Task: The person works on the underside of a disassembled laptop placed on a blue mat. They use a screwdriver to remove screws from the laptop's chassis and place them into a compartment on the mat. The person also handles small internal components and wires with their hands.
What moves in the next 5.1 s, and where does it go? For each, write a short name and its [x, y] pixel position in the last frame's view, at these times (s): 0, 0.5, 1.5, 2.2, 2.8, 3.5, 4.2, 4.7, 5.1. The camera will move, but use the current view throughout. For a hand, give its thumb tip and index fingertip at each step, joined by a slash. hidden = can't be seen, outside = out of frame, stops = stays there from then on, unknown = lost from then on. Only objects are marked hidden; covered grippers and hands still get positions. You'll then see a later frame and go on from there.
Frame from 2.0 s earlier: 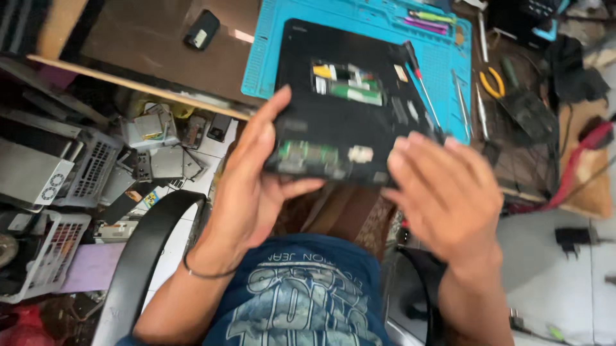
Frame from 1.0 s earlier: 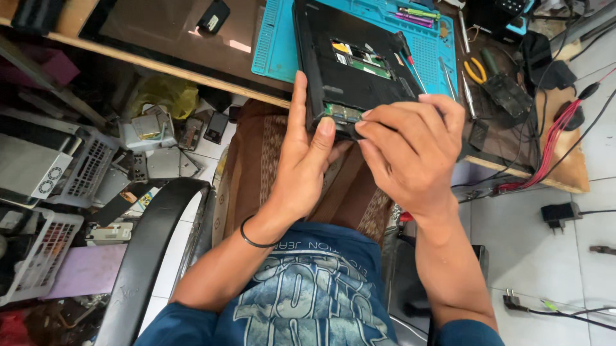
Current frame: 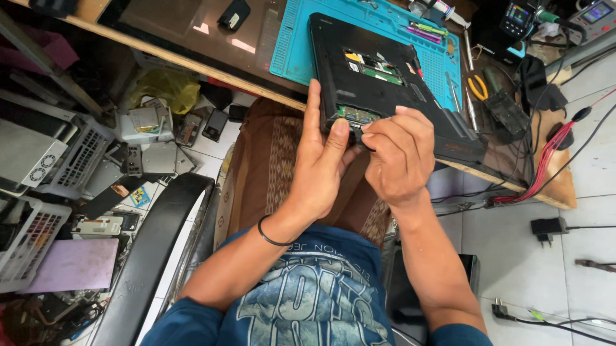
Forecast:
black laptop: [383, 84] [383, 87] [383, 86] [379, 87] [373, 86] [374, 88] [369, 88] [363, 87] [360, 89]
left hand: [341, 123]/[312, 84] [348, 124]/[315, 81] [351, 123]/[319, 85] [347, 124]/[317, 88] [346, 124]/[317, 85] [348, 138]/[315, 89] [337, 137]/[309, 93] [325, 148]/[299, 99] [323, 147]/[297, 101]
right hand: [367, 133]/[363, 134] [375, 147]/[372, 146] [377, 134]/[383, 130] [356, 154]/[362, 134] [364, 144]/[360, 129] [351, 158]/[355, 116] [357, 140]/[360, 115] [344, 141]/[351, 120] [344, 147]/[347, 123]

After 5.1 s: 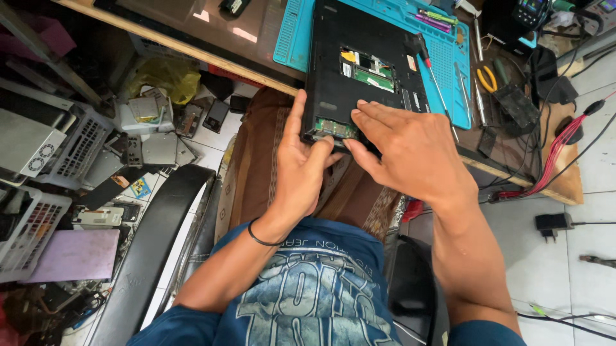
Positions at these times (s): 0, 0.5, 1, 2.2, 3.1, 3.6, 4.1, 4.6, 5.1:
black laptop: [369, 79] [359, 78] [346, 76] [344, 75] [353, 74] [357, 69] [363, 63] stops
long screwdriver with red and black handle: [429, 66] [429, 66] [429, 66] [429, 66] [429, 66] [429, 66] [429, 66] [429, 66] [452, 69]
left hand: [329, 140]/[302, 91] [314, 138]/[293, 90] [275, 112]/[279, 94] outside outside outside outside outside outside
right hand: [351, 139]/[355, 115] [332, 139]/[339, 115] [381, 24]/[390, 0] [439, 70]/[433, 69] [480, 56]/[476, 51] outside [446, 100]/[451, 86] [451, 101]/[446, 90] [454, 103]/[459, 107]

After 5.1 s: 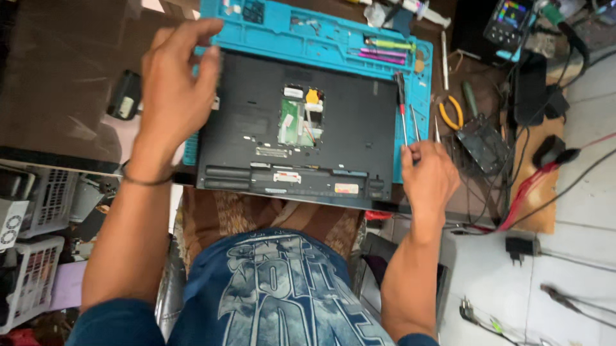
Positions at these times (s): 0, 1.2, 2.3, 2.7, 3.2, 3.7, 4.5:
long screwdriver with red and black handle: [402, 111] [445, 122] outside [428, 30] [422, 39] outside outside
left hand: [209, 54]/[223, 24] [252, 185]/[191, 146] [192, 141]/[197, 119] [220, 156]/[226, 138] [247, 170]/[259, 157] [248, 168]/[255, 155] [246, 169]/[252, 155]
right hand: [406, 150]/[412, 153] [411, 134]/[410, 134] [411, 28]/[415, 37] [363, 53]/[378, 54] [361, 57]/[375, 52] [353, 27]/[367, 23] [331, 2]/outside

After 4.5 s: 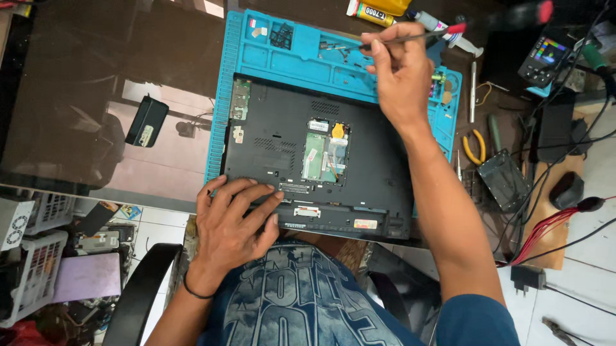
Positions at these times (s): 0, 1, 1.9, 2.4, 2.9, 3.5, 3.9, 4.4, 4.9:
long screwdriver with red and black handle: [450, 30] [501, 39] [550, 144] [453, 216] [440, 226] [427, 207] [427, 206] [426, 211] [426, 211]
left hand: [275, 211]/[282, 196] [290, 147]/[288, 116] [338, 71]/[323, 84] [362, 55]/[354, 50] unknown
right hand: [376, 42]/[384, 40] [397, 42]/[411, 43] [432, 117]/[449, 117] [361, 206]/[376, 202] [352, 211]/[366, 207] [348, 197]/[360, 195] stops

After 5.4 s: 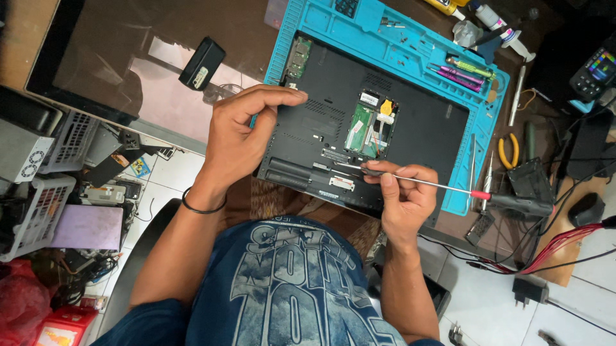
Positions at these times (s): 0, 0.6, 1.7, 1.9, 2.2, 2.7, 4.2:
long screwdriver with red and black handle: [473, 193] [472, 194] [463, 213] [464, 213] [489, 219] [511, 223] [429, 150]
left hand: [272, 104]/[299, 104] [274, 108]/[303, 108] [320, 161]/[328, 157] [333, 167]/[334, 169] [334, 166]/[331, 168] [339, 153]/[340, 156] [269, 133]/[274, 114]
right hand: [389, 174]/[403, 173] [389, 175]/[403, 174] [373, 181]/[387, 183] [374, 181]/[387, 183] [391, 182]/[406, 186] [411, 179]/[425, 183] [328, 135]/[339, 132]

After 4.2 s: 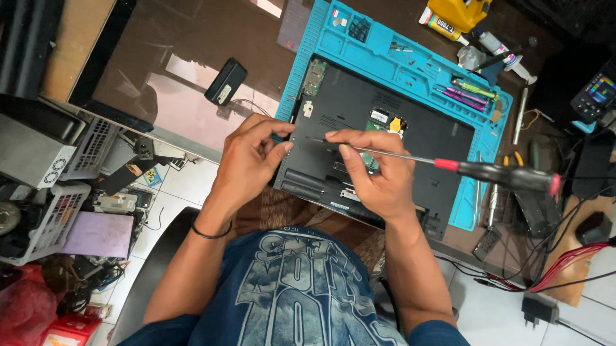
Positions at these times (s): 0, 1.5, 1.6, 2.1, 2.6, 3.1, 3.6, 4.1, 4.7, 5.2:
long screwdriver with red and black handle: [438, 163] [330, 113] [328, 122] [324, 113] [320, 104] [475, 121] [557, 106] [529, 98] stops
left hand: [286, 145]/[292, 128] [322, 142]/[319, 114] [315, 132]/[313, 134] [321, 134]/[321, 123] [307, 134]/[304, 135] [325, 148]/[314, 87] [313, 133]/[321, 119] [313, 132]/[322, 122] [342, 127]/[349, 119] [341, 132]/[348, 127]
right hand: [343, 148]/[354, 146] [293, 141]/[392, 106] [280, 143]/[396, 117] [385, 85]/[386, 104] [292, 130]/[311, 60] [433, 105]/[390, 108] [523, 78]/[512, 83] [500, 75]/[494, 80] stops

